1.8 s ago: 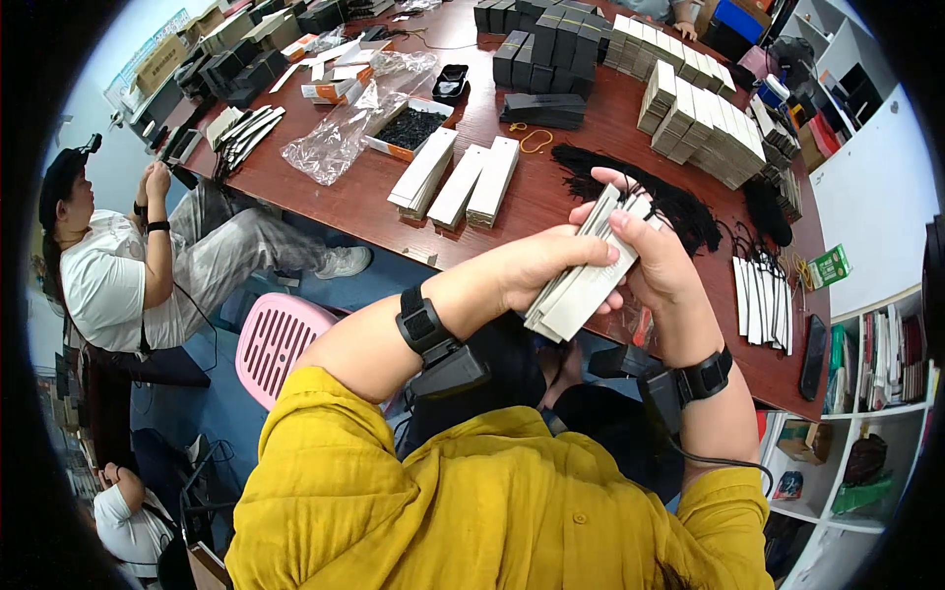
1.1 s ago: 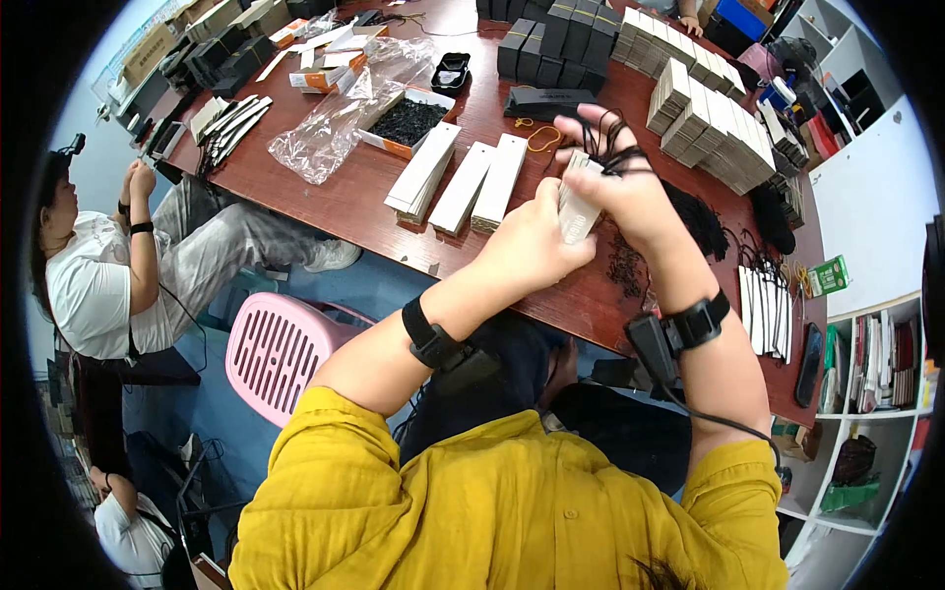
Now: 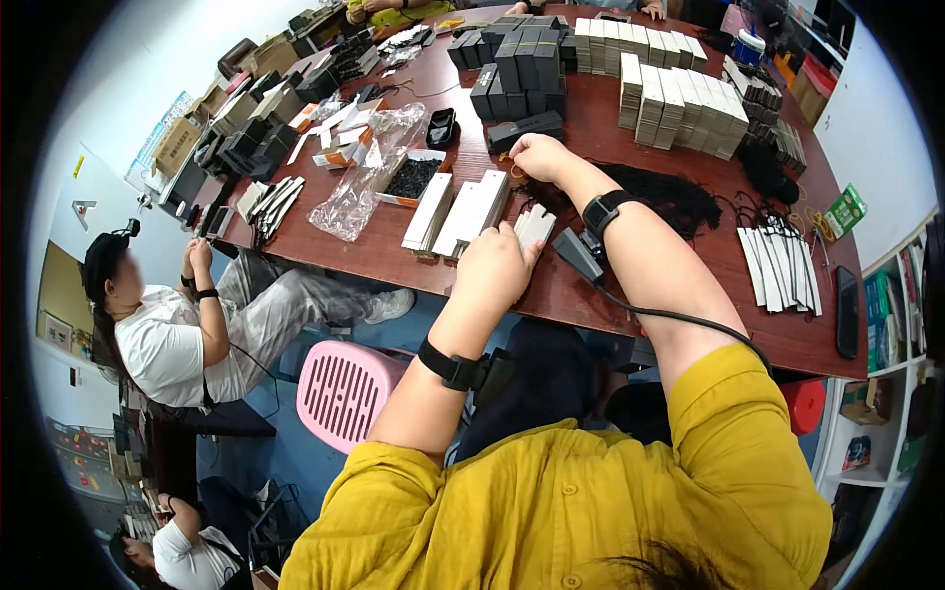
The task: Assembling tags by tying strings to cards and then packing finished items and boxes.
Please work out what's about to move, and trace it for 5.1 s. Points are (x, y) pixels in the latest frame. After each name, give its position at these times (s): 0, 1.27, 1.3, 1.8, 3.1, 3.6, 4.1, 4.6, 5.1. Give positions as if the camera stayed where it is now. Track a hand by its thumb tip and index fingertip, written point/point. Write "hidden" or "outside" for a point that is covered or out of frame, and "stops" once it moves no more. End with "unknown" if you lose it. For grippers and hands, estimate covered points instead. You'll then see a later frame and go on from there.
bunch of white and black stringed card tags: (780, 268) (780, 268) (780, 268) (706, 238) (713, 250) stops
left hand: (536, 242)/(503, 234) (758, 241)/(763, 237) (762, 242)/(766, 241) (720, 220)/(736, 228) (738, 238)/(741, 249) (734, 233)/(735, 244) stops
right hand: (516, 159)/(511, 160) (812, 284)/(816, 287) (815, 281)/(820, 285) (770, 254)/(777, 255) (753, 271)/(761, 270) (783, 283)/(800, 279) (764, 265)/(784, 258) (745, 270)/(754, 272) (768, 280)/(784, 283)

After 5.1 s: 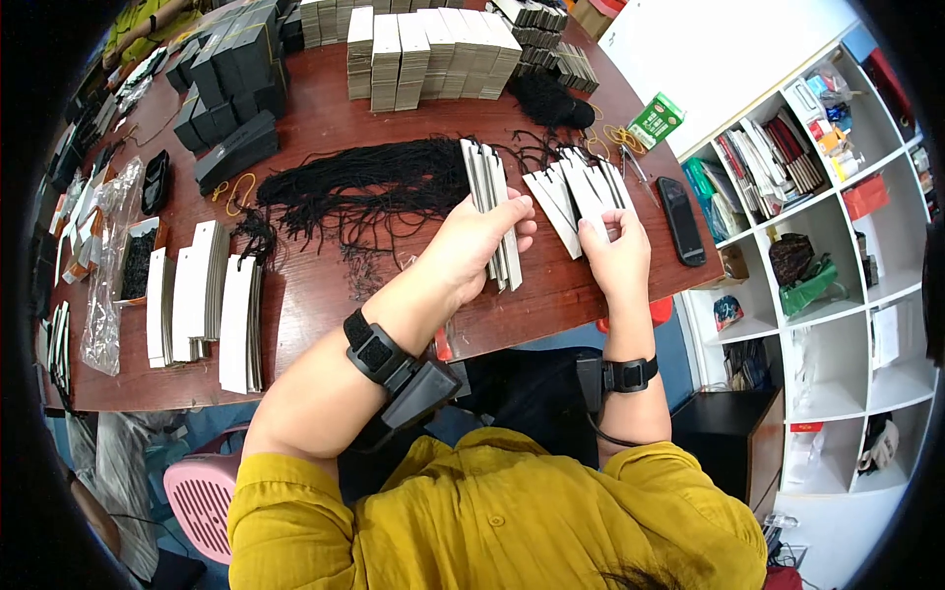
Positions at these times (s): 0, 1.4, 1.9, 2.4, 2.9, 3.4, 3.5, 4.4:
left hand: (523, 194)/(521, 198) (526, 200)/(520, 188) (520, 185)/(517, 177) (532, 202)/(534, 205) (525, 213)/(534, 209) (525, 204)/(532, 198) (523, 198)/(524, 196) (526, 202)/(521, 189)
right hand: (580, 224)/(601, 219) (611, 213)/(624, 205) (575, 240)/(599, 229) (532, 254)/(546, 250) (547, 247)/(569, 227) (558, 232)/(562, 221) (570, 231)/(593, 220) (585, 212)/(607, 202)

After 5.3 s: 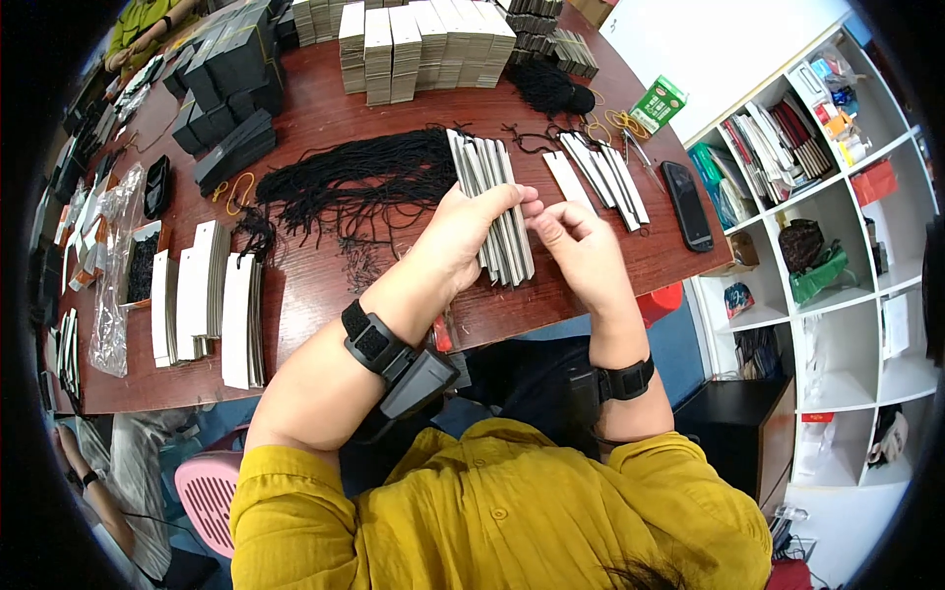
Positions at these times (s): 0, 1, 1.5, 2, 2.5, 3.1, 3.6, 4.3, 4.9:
bunch of white and black stringed card tags: (492, 208) (498, 209) (498, 211) (501, 211) (502, 211) (503, 209) (489, 189) (525, 223) (569, 237)
left hand: (522, 190)/(523, 185) (525, 187)/(523, 181) (529, 192)/(526, 184) (533, 195)/(527, 185) (533, 195)/(529, 185) (532, 194)/(530, 185) (526, 174)/(518, 164) (561, 218)/(548, 212) (592, 220)/(575, 203)
right hand: (529, 224)/(536, 218) (623, 189)/(641, 194) (618, 173)/(634, 174) (610, 179)/(635, 175) (621, 171)/(636, 176) (611, 152)/(623, 161) (649, 139)/(614, 140) (588, 206)/(580, 212) (550, 264)/(546, 224)

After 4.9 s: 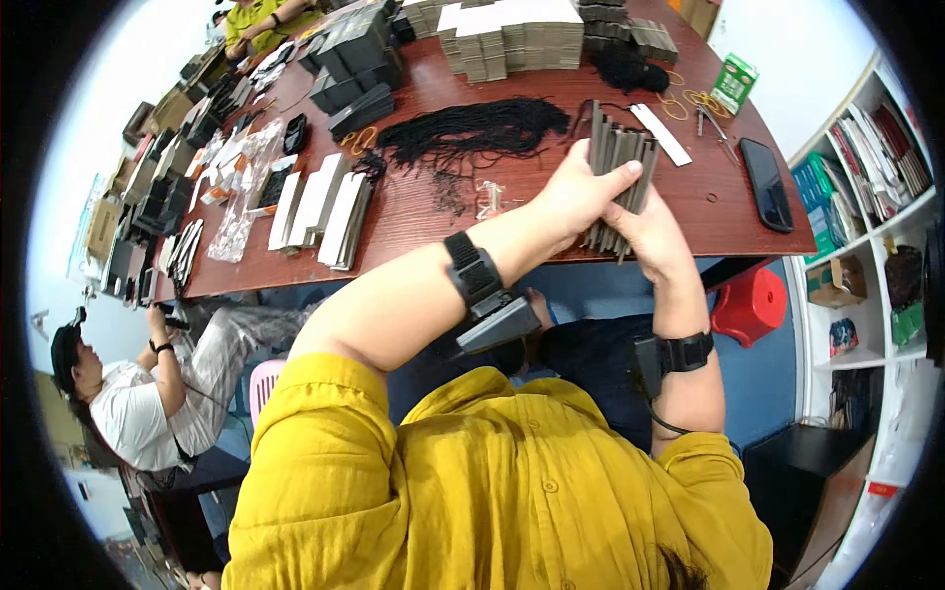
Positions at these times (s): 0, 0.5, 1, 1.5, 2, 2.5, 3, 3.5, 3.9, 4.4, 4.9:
bunch of white and black stringed card tags: (620, 181) (608, 161) (616, 165) (614, 162) (618, 167) (616, 173) (604, 169) (657, 174) (639, 266) (667, 284) (660, 298)
left hand: (637, 164)/(627, 153) (627, 190)/(629, 158) (615, 175)/(613, 151) (617, 163)/(625, 149) (620, 170)/(621, 141) (623, 191)/(615, 144) (619, 184)/(609, 146) (666, 178)/(647, 146) (630, 129)/(581, 193) (328, 227)/(325, 252) (362, 228)/(336, 245)
right hand: (598, 201)/(603, 172) (594, 195)/(609, 147) (597, 183)/(602, 156) (593, 189)/(596, 154) (583, 199)/(596, 159) (586, 205)/(590, 161) (578, 212)/(581, 172) (601, 201)/(618, 160) (646, 286)/(619, 238) (677, 301)/(653, 260) (662, 314)/(646, 274)

